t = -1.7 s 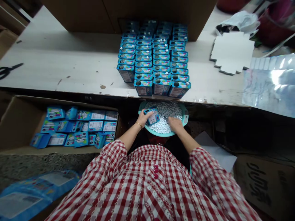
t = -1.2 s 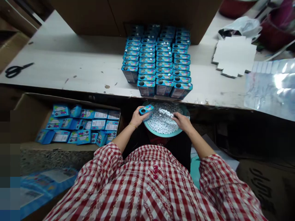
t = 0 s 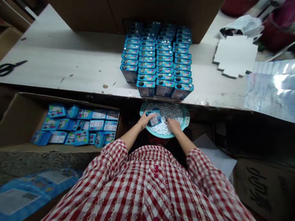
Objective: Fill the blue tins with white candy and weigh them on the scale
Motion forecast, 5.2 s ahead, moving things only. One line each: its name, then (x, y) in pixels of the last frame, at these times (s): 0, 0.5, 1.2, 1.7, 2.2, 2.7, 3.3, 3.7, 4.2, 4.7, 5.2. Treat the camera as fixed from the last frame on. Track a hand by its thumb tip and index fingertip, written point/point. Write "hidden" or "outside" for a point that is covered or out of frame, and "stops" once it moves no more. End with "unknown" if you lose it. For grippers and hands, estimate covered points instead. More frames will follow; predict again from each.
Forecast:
blue candy tin: (154, 117) (147, 113) (158, 114) (152, 116) (147, 113) (157, 116) (157, 116) (154, 114) (149, 114) (154, 115) (150, 116)
narrow metal scoop: (166, 120) (168, 115) (164, 112) (169, 121) (166, 116) (166, 117) (165, 116) (178, 119) (172, 123) (169, 119) (175, 121)
left hand: (155, 115)/(151, 112) (150, 117)/(147, 111) (159, 119)/(159, 112) (153, 114)/(149, 110) (149, 116)/(146, 110) (157, 120)/(157, 112) (158, 120)/(158, 113) (155, 119)/(153, 112) (151, 119)/(149, 111) (155, 120)/(155, 112) (151, 119)/(148, 111)
right hand: (168, 123)/(168, 121) (173, 120)/(172, 116) (168, 116)/(169, 115) (171, 124)/(171, 121) (169, 120)/(169, 117) (170, 120)/(169, 117) (169, 120)/(171, 119) (184, 122)/(184, 119) (177, 126)/(176, 123) (175, 123)/(174, 119) (182, 125)/(181, 122)

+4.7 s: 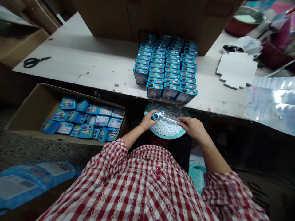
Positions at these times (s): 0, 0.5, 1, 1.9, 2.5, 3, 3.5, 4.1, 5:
blue candy tin: (158, 115) (154, 115) (154, 112) (140, 80) stops
blue candy tin: (102, 121) (102, 121) (102, 121) (102, 121) (101, 121) (131, 132) (132, 148) (153, 114) (161, 115)
narrow metal scoop: (172, 120) (178, 123) (175, 125) (173, 127) (171, 126) (173, 124) (174, 124) (171, 116) (171, 113)
left hand: (159, 120)/(159, 113) (155, 118)/(153, 111) (155, 117)/(154, 110) (112, 103)/(106, 98) (104, 120)/(100, 118) (128, 129)/(133, 125) (133, 151)/(139, 143) (153, 119)/(151, 111) (162, 119)/(162, 112)
right hand: (178, 123)/(177, 120) (184, 127)/(183, 125) (179, 129)/(179, 127) (176, 132)/(177, 130) (173, 130)/(176, 130) (175, 128)/(176, 127) (178, 128)/(177, 126) (175, 121)/(174, 118) (175, 114)/(176, 114)

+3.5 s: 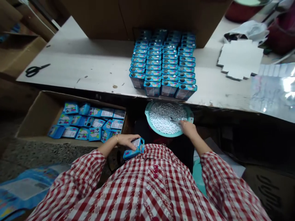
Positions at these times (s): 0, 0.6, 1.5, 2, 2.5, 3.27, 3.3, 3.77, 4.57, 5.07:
blue candy tin: (134, 149) (153, 113) (162, 113) (156, 114) (153, 112) (161, 113) (161, 113) (163, 114) (152, 112) (161, 113)
narrow metal scoop: (176, 122) (172, 113) (171, 110) (173, 120) (171, 115) (168, 111) (168, 111) (169, 113) (170, 117) (170, 113)
left hand: (135, 151)/(142, 142) (154, 118)/(151, 110) (163, 118)/(162, 110) (158, 115)/(154, 109) (155, 116)/(151, 109) (161, 118)/(161, 111) (161, 118)/(161, 110) (162, 118)/(162, 111) (154, 115)/(150, 108) (161, 118)/(161, 111)
right hand: (180, 125)/(179, 123) (176, 118)/(175, 115) (176, 111)/(176, 112) (176, 122)/(175, 121) (176, 120)/(174, 116) (172, 113)/(174, 112) (172, 113)/(174, 112) (176, 115)/(175, 113) (174, 120)/(173, 117) (174, 116)/(174, 113)

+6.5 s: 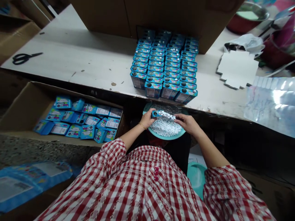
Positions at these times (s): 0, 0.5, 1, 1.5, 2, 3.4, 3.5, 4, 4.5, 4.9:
blue candy tin: (157, 115) (156, 115) (158, 114) (150, 108) (137, 84) stops
blue candy tin: (100, 136) (100, 136) (100, 136) (100, 136) hidden (98, 134) (98, 130) (128, 123) (133, 141) (149, 119)
narrow metal scoop: (170, 116) (171, 115) (174, 114) (168, 113) (172, 117) (170, 124) (170, 123) (180, 126) (166, 121) (171, 117)
left hand: (156, 119)/(156, 112) (157, 120)/(155, 112) (159, 119)/(157, 111) (151, 113)/(147, 105) (136, 89)/(132, 78) (109, 135)/(105, 125) (108, 135)/(103, 123) (125, 118)/(129, 118) (127, 145)/(133, 133) (146, 122)/(143, 114)
right hand: (174, 121)/(172, 117) (176, 119)/(177, 117) (182, 121)/(181, 117) (177, 118)/(176, 113) (180, 126)/(179, 121) (171, 130)/(174, 127) (172, 129)/(175, 126) (183, 130)/(182, 126) (167, 124)/(166, 121) (175, 122)/(172, 118)

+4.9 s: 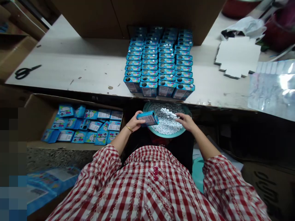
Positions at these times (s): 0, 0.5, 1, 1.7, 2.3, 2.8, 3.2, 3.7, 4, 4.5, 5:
blue candy tin: (148, 118) (155, 118) (163, 118) (159, 114) (153, 112) (157, 113) (156, 113) (149, 111) (155, 114) (154, 114) (158, 113)
narrow metal scoop: (171, 114) (170, 115) (167, 113) (169, 113) (171, 113) (166, 110) (170, 121) (169, 115) stops
left hand: (146, 122)/(142, 114) (153, 121)/(151, 112) (159, 124)/(160, 116) (159, 117)/(156, 112) (153, 116)/(152, 109) (155, 118)/(156, 111) (157, 118)/(154, 111) (150, 116)/(147, 109) (154, 118)/(154, 111) (154, 119)/(154, 111) (158, 117)/(155, 111)
right hand: (175, 119)/(173, 115) (174, 116)/(171, 113) (171, 111)/(169, 112) unknown

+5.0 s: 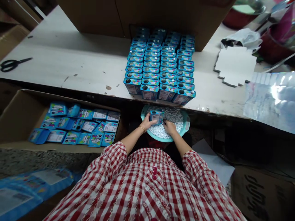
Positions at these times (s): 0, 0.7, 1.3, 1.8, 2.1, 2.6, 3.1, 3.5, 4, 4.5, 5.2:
blue candy tin: (157, 117) (155, 118) (152, 117) (132, 95) (133, 94) (132, 90) stops
narrow metal scoop: (168, 117) (167, 118) (176, 120) (170, 130) (170, 130) (166, 127) (171, 120) (173, 124) (170, 124) stops
left hand: (157, 121)/(154, 113) (153, 121)/(155, 114) (150, 121)/(149, 114) (134, 97)/(130, 90) (133, 96)/(127, 85) (134, 94)/(127, 84) (143, 121)/(139, 112) (146, 128)/(146, 121) (144, 118)/(139, 113) (150, 121)/(146, 114) (133, 129)/(135, 126)

